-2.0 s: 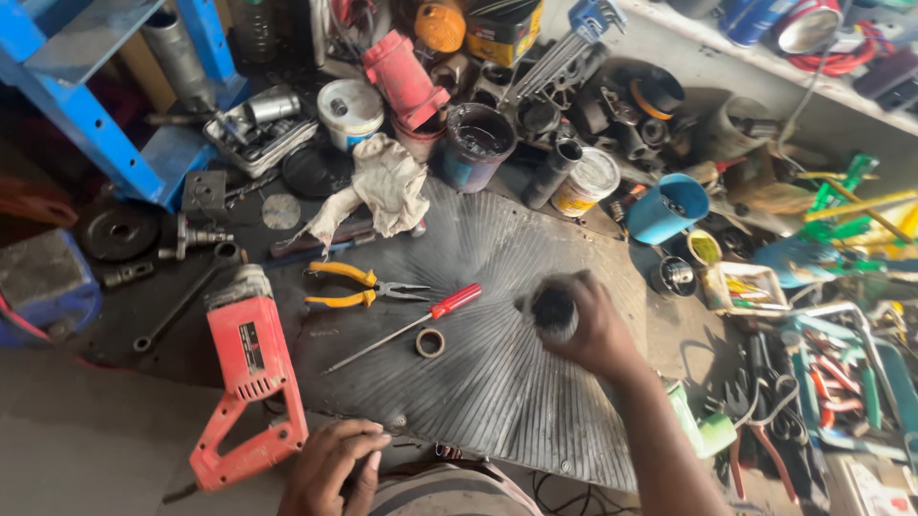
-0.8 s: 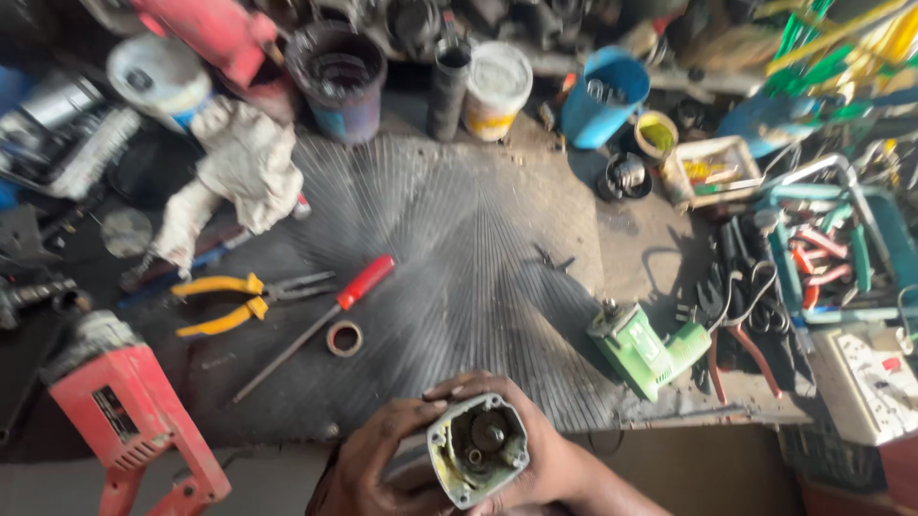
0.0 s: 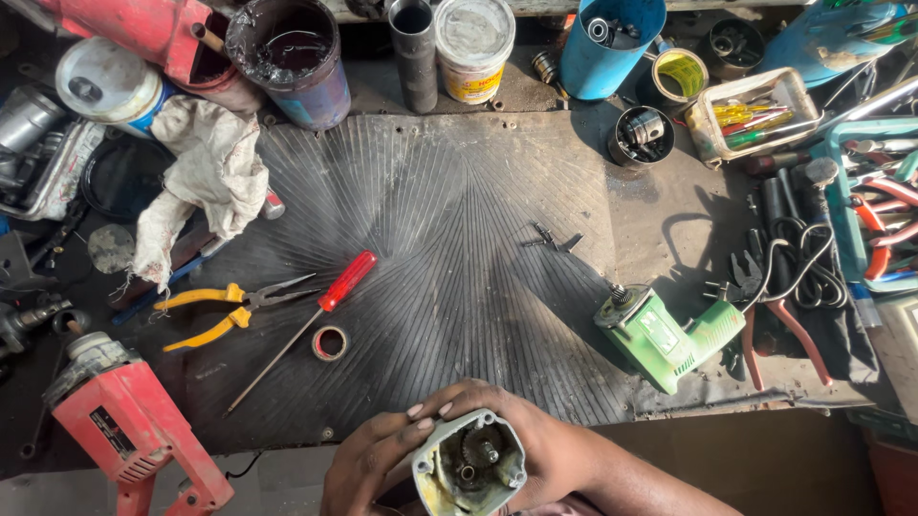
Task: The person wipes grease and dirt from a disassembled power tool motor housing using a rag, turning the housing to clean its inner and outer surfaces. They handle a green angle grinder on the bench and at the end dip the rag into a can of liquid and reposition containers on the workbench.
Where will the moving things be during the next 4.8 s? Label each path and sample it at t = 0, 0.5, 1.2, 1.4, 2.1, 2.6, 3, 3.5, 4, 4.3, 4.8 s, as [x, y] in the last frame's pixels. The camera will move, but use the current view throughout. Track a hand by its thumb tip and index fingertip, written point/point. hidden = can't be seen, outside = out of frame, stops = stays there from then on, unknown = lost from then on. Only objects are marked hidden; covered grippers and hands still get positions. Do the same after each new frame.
grey metal drill gear housing with chuck: [469, 464] [469, 454] [482, 460] stops
left hand: [412, 476]/[422, 419] [457, 466]/[445, 440] [481, 471]/[465, 459] [475, 498]/[465, 461] [484, 493]/[465, 474] [480, 505]/[467, 470] outside/[461, 467] outside/[468, 471] [481, 489]/[475, 455] [484, 489]/[473, 461] [481, 515]/[456, 441]
right hand: outside/[446, 416] [473, 508]/[449, 397] outside/[447, 415] outside/[448, 411] outside/[440, 419] outside/[436, 418] outside/[437, 410] stops

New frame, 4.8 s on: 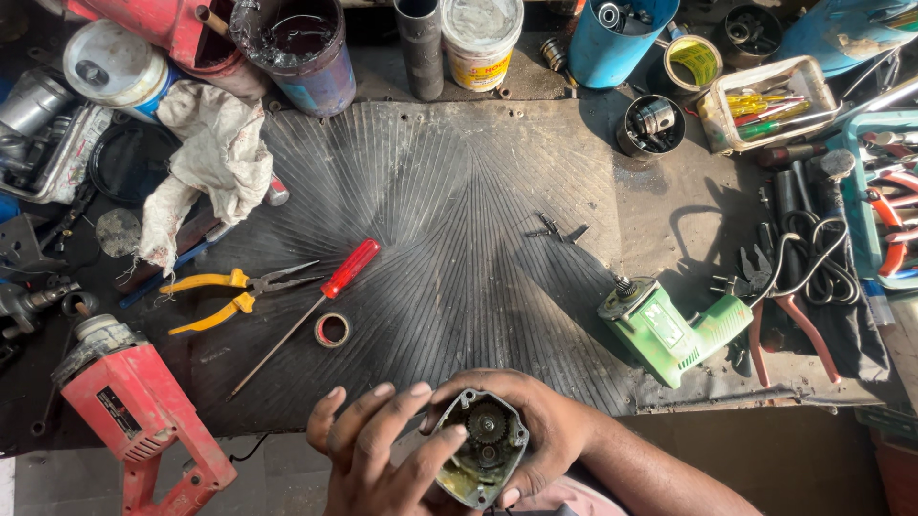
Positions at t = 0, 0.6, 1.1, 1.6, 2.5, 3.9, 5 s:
grey metal drill gear housing with chuck: [479, 447] [478, 425] [485, 419] [482, 414] [497, 415] [489, 374] [491, 353]
left hand: [478, 503]/[455, 429] [493, 463]/[455, 399] [477, 472]/[462, 411] [483, 455]/[462, 417] [480, 468]/[462, 399] [421, 449]/[431, 384] [362, 85]/[322, 45]
right hand: [509, 509]/[438, 404] [491, 476]/[449, 368] [492, 474]/[456, 368] [488, 463]/[461, 363] [507, 477]/[462, 367] [484, 426]/[476, 319] [488, 407]/[481, 304]

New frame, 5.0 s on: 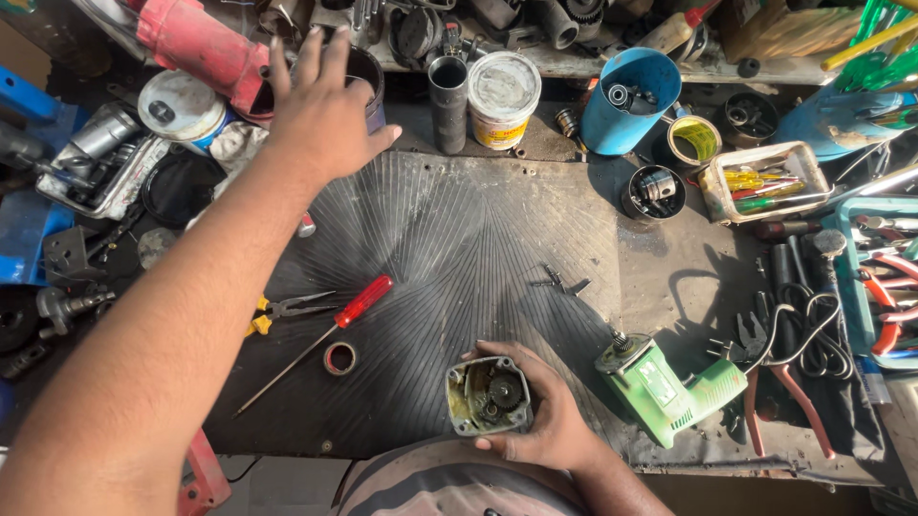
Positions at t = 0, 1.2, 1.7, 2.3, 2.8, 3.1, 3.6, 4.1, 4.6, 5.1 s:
grey metal drill gear housing with chuck: [488, 396] [494, 418] [515, 427] [512, 421] [513, 426] [517, 389] [519, 375] [512, 367] [508, 364] [526, 356]
left hand: [391, 135]/[360, 98] [450, 503]/[447, 400] [454, 505]/[474, 430] outside/[493, 434] [456, 500]/[494, 459] [349, 339]/[390, 268] [345, 158]/[344, 85] [368, 119]/[345, 93] [365, 187]/[317, 102] [332, 218]/[315, 191]
right hand: [480, 449]/[482, 346] [480, 467]/[479, 374] [485, 461]/[521, 386] [484, 432]/[532, 385] [477, 459]/[536, 386] [482, 418]/[529, 342] [484, 406]/[527, 332] [478, 401]/[521, 324] [478, 398]/[515, 321] [493, 388]/[531, 316]

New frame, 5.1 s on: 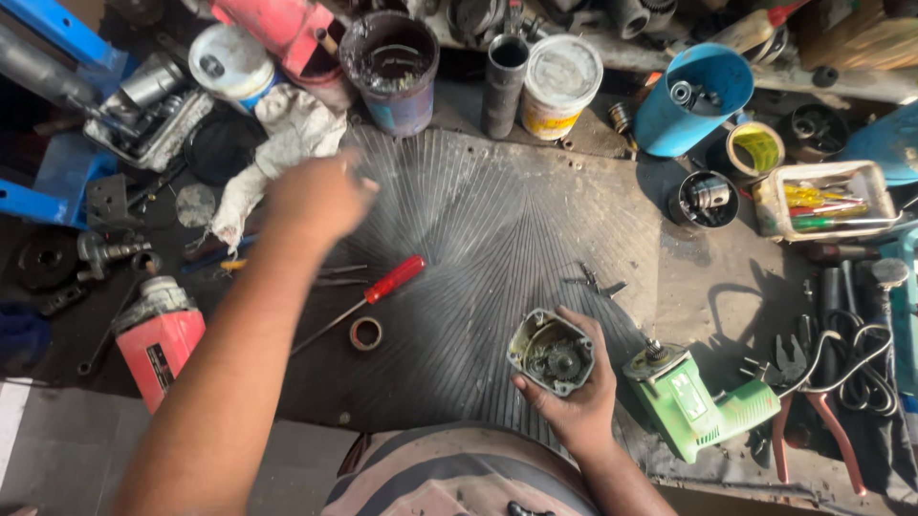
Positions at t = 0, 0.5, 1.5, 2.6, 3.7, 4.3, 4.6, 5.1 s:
grey metal drill gear housing with chuck: [551, 353] [528, 360] [496, 389] [485, 395] [485, 438] [485, 417] [492, 422] [490, 447]
dirty white rag: [287, 140] [288, 163] [350, 200] [358, 200] [354, 212] [355, 220] stops
left hand: [365, 192]/[351, 163] [247, 223]/[229, 212] [416, 386]/[405, 380] [420, 375]/[416, 353] [432, 460]/[440, 453] [448, 399]/[438, 377] [447, 417]/[456, 397] [432, 475]/[459, 454]
right hand: [514, 381]/[559, 313] [498, 392]/[535, 316] [475, 431]/[497, 342] [467, 442]/[484, 340] [487, 505]/[459, 403] [461, 471]/[474, 361] [473, 478]/[477, 365] [479, 501]/[465, 393]

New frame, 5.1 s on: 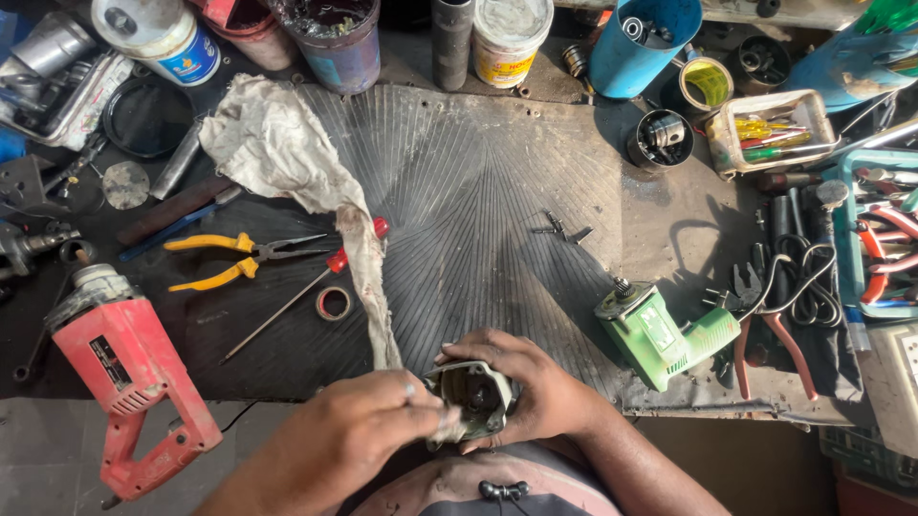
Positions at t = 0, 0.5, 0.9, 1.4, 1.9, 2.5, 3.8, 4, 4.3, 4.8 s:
grey metal drill gear housing with chuck: [473, 400] [483, 408] [445, 423] [443, 433] [419, 382] [450, 329] [466, 344] [478, 353] [485, 384] [511, 408]
dirty white rag: [304, 172] [288, 177] [297, 188] [269, 203] [282, 201] [297, 197] [305, 201] [305, 200] [308, 207] [295, 219]
left hand: [418, 432]/[443, 409] [427, 435]/[442, 397] [422, 467]/[428, 444] [418, 481]/[430, 419] [429, 424]/[399, 333] [440, 354]/[399, 272] [456, 371]/[424, 288] [475, 390]/[439, 298] [501, 431]/[469, 354] [498, 477]/[493, 397]
right hand: [468, 452]/[444, 351] [477, 453]/[460, 362] [434, 455]/[445, 377] [424, 499]/[447, 368] [434, 442]/[464, 331] [487, 387]/[479, 369] [536, 352]/[507, 363] [539, 328]/[506, 386] [509, 405]/[524, 363] [502, 465]/[492, 357]

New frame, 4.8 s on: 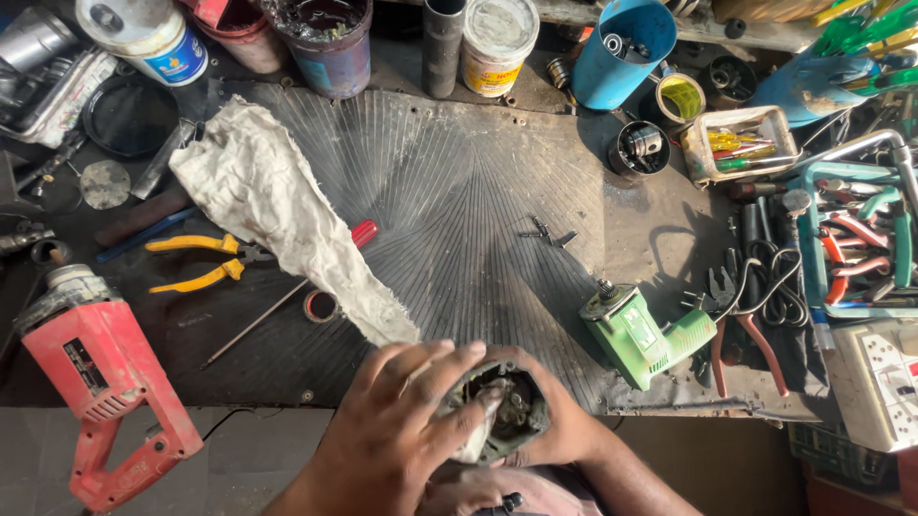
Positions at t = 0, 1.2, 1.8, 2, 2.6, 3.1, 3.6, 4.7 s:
grey metal drill gear housing with chuck: [501, 409] [521, 384] [499, 271] [502, 257] [502, 257] [502, 257] hidden [507, 263]
dirty white rag: [287, 218] [284, 218] [277, 207] [280, 210] [392, 261] [479, 324] [500, 282] [392, 284]
left hand: [490, 474]/[485, 395] [323, 318]/[317, 295] [374, 364]/[366, 318] [371, 328]/[365, 309] [416, 347]/[402, 277] [442, 385]/[451, 348] [466, 377]/[494, 320] [389, 303]/[373, 296]
right hand: [491, 467]/[481, 359] [496, 441]/[507, 337] [492, 301]/[515, 249] [470, 312]/[498, 258] [492, 272]/[452, 275] [568, 363]/[569, 332] [503, 263]/[508, 241] [546, 265]/[551, 241]

